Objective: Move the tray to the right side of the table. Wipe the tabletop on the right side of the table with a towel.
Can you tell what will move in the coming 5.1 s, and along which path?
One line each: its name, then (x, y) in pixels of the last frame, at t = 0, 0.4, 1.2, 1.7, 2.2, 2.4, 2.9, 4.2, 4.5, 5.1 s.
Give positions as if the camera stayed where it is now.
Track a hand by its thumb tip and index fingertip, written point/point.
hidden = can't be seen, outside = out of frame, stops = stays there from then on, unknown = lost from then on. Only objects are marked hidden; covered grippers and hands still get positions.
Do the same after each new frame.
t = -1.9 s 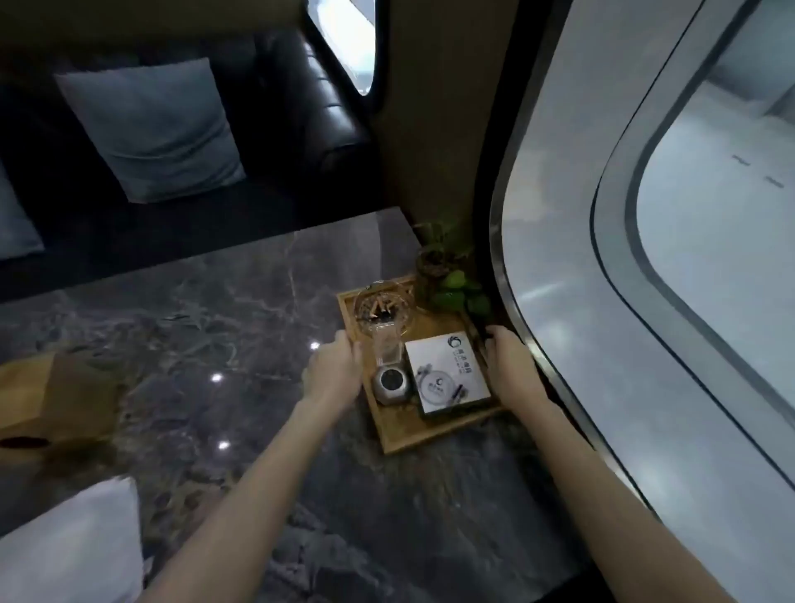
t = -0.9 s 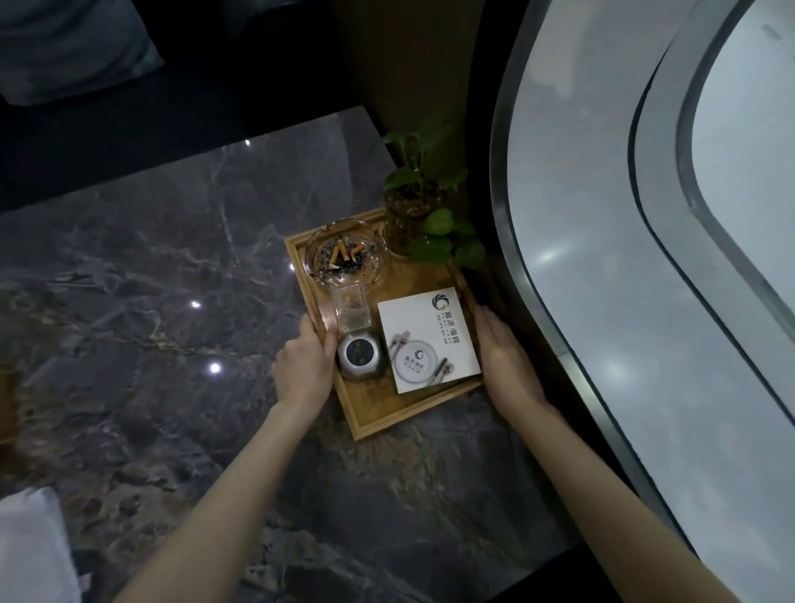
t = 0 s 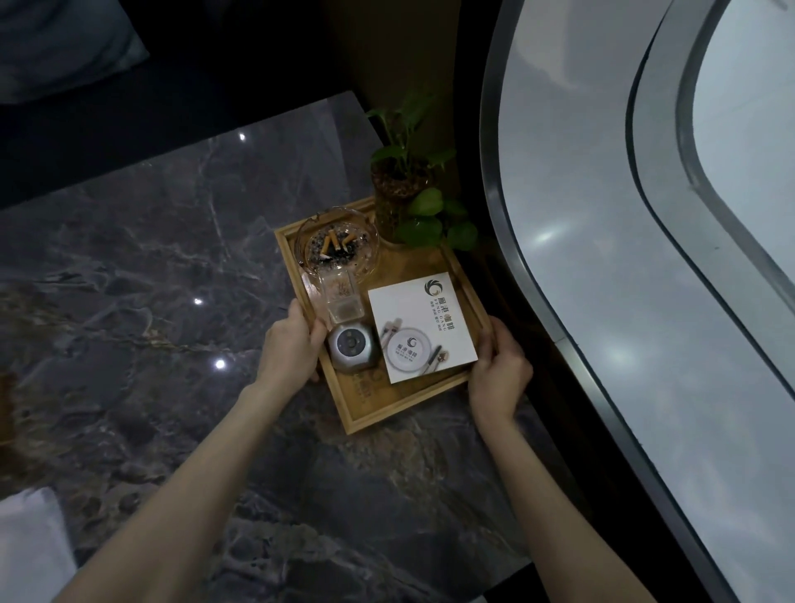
wooden tray with plant and tabletop items: (379, 311) (375, 317) (220, 394) (189, 437) (195, 429) (197, 427) (184, 429) stops
white folded towel: (30, 545) (30, 545) (30, 545) (30, 545) (30, 545) (30, 545) (30, 545) (42, 556) (120, 508) (379, 394)
left hand: (322, 314)/(317, 318) (311, 323)/(307, 318) (125, 422)/(124, 414) (89, 457)/(93, 451) (98, 453)/(100, 442) (101, 452)/(99, 439) (50, 496)/(65, 499) outside outside (294, 421)/(329, 388)
right hand: (488, 333)/(496, 317) (483, 336)/(487, 320) (332, 398)/(342, 376) (290, 459)/(305, 436) (293, 463)/(307, 442) (295, 463)/(310, 441) (261, 463)/(278, 468) outside (69, 532)/(42, 514) (444, 344)/(371, 354)

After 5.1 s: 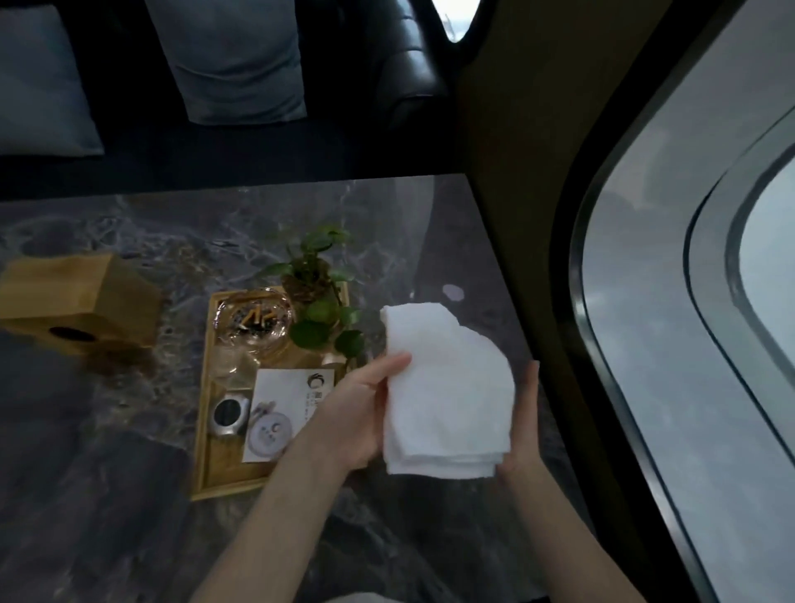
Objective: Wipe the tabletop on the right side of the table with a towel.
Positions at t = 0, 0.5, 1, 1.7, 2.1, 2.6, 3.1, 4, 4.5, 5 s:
white folded towel: (447, 392) (509, 345) (484, 292) (456, 302) (444, 314) (439, 320) (443, 279) (429, 363) (448, 416) (357, 464)
left hand: (419, 361)/(438, 354) (398, 360)/(394, 343) (396, 406)/(368, 376) (394, 403)/(374, 378) (394, 401)/(375, 376) (392, 401)/(370, 374) (391, 404)/(371, 377) (399, 393)/(367, 360) (411, 390)/(377, 357) (305, 440)/(330, 417)
right hand: (518, 359)/(459, 350) (541, 310)/(513, 311) (442, 282)/(446, 296) (407, 305)/(442, 269) (396, 336)/(423, 290) (392, 344)/(414, 293) (389, 299)/(421, 251) (391, 392)/(380, 355) (474, 360)/(433, 372) (386, 374)/(361, 411)

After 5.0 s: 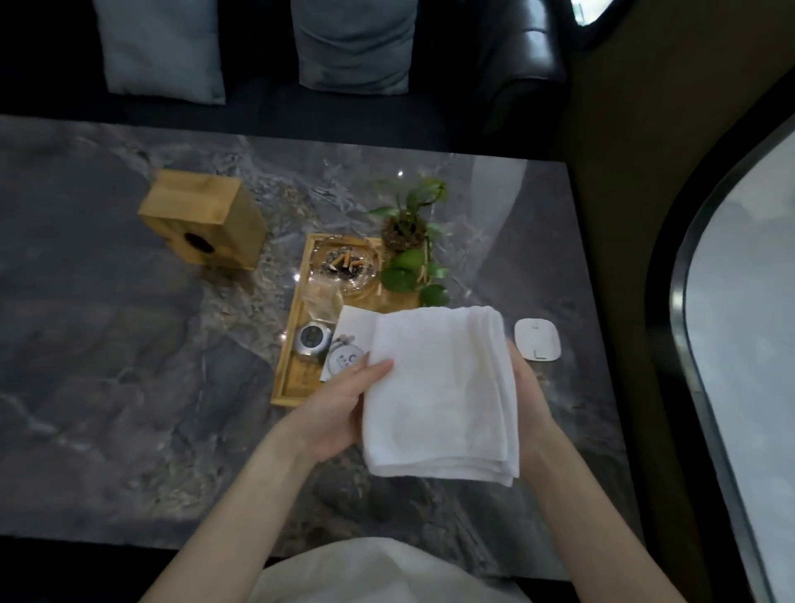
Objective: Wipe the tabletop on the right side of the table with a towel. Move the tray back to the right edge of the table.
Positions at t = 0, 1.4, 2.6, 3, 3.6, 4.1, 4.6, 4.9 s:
wooden tray with plant and tabletop items: (354, 305) (354, 305) (354, 305) (357, 320) (358, 321) (414, 310) (508, 312) (519, 318)
white folded towel: (441, 393) (222, 359) (196, 358) stops
left hand: (398, 361)/(416, 352) (148, 335)/(147, 333) (284, 310)/(292, 304) (304, 303)/(297, 312) (307, 305)/(296, 311) (354, 294)/(344, 302) (446, 294)/(434, 302) (463, 298)/(451, 306)
right hand: (484, 319)/(461, 341) (231, 329)/(240, 324) (439, 340)/(445, 336) (422, 332)/(434, 338) (426, 328)/(434, 334) (486, 309)/(493, 314) (577, 347)/(586, 339) (591, 335)/(598, 318)

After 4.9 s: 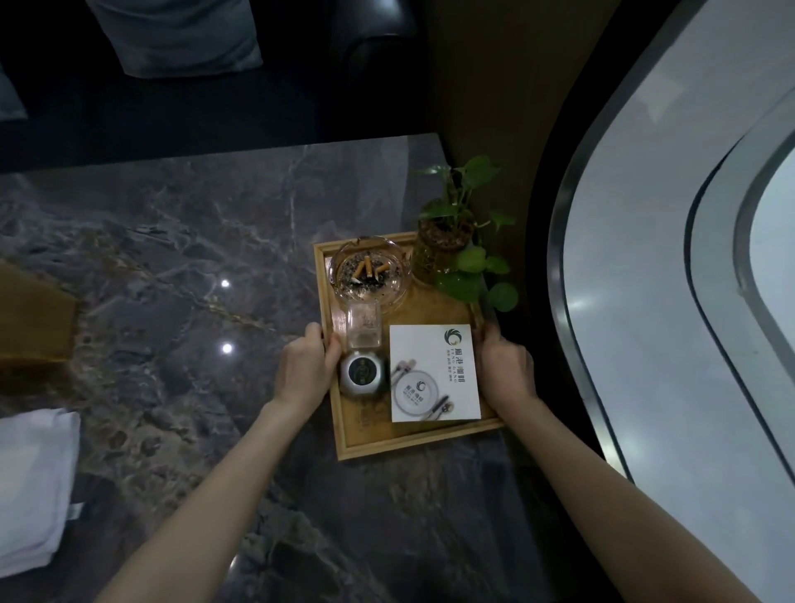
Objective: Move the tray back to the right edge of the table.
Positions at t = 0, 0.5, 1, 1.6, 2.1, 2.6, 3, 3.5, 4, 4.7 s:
wooden tray with plant and tabletop items: (404, 341) (405, 342) (409, 340) (409, 342) (411, 341) (423, 326) (434, 318) (433, 313) stops
left hand: (336, 333)/(325, 344) (340, 334)/(331, 344) (342, 336)/(327, 344) (366, 415)/(317, 370) (362, 418)/(329, 366) (377, 398)/(343, 349) (387, 386)/(357, 340) (387, 379)/(355, 336) stops
right hand: (485, 337)/(490, 313) (477, 333)/(487, 327) (482, 331)/(485, 332) (497, 425)/(473, 447) (483, 416)/(459, 438) (492, 398)/(470, 421) (503, 389)/(483, 407) (505, 383)/(482, 404) (506, 373)/(480, 399) (503, 380)/(481, 400)

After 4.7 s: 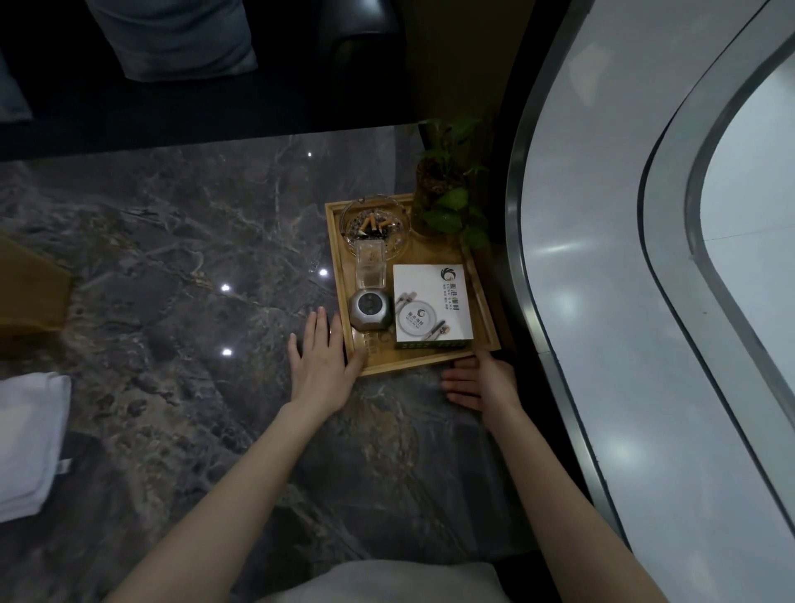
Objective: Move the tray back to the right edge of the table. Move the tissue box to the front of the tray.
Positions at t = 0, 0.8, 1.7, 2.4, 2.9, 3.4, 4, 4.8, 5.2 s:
wooden tissue box: (30, 286) (30, 286) (81, 290) (124, 274) (262, 309) (395, 379) (426, 409) (411, 390) (415, 410)
left hand: (364, 341)/(334, 309) (75, 342)/(94, 351) outside outside (71, 349)/(103, 320) (311, 416)/(317, 387) (378, 457)/(374, 420) (365, 455)/(362, 412) (371, 447)/(361, 402)
right hand: (473, 347)/(452, 366) (197, 338)/(205, 353) outside outside/(4, 229) (122, 409)/(188, 302) (338, 484)/(408, 388) (410, 517)/(465, 436) (365, 464)/(402, 375) (397, 433)/(437, 362)

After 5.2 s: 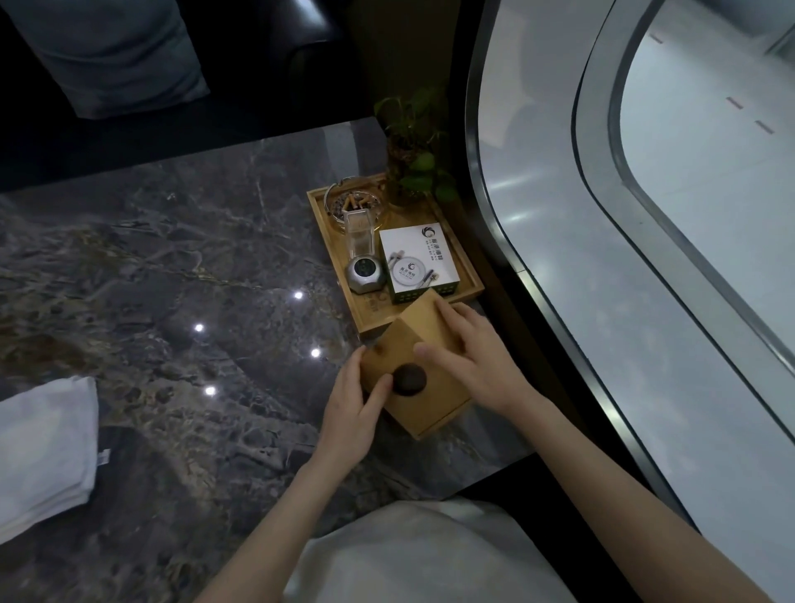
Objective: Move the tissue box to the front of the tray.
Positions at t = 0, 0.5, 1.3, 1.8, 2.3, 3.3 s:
wooden tissue box: (419, 364) (431, 365) (440, 361) (439, 360) (453, 340) (471, 322)
left hand: (392, 371)/(374, 344) (403, 355)/(387, 329) (456, 402)/(389, 328) (443, 402)/(412, 355) (459, 383)/(425, 335) (480, 366)/(448, 313)
right hand: (414, 345)/(434, 292) (460, 329)/(449, 331) (465, 367)/(468, 324) (441, 386)/(464, 351) (461, 366)/(470, 326) (475, 340)/(485, 301)

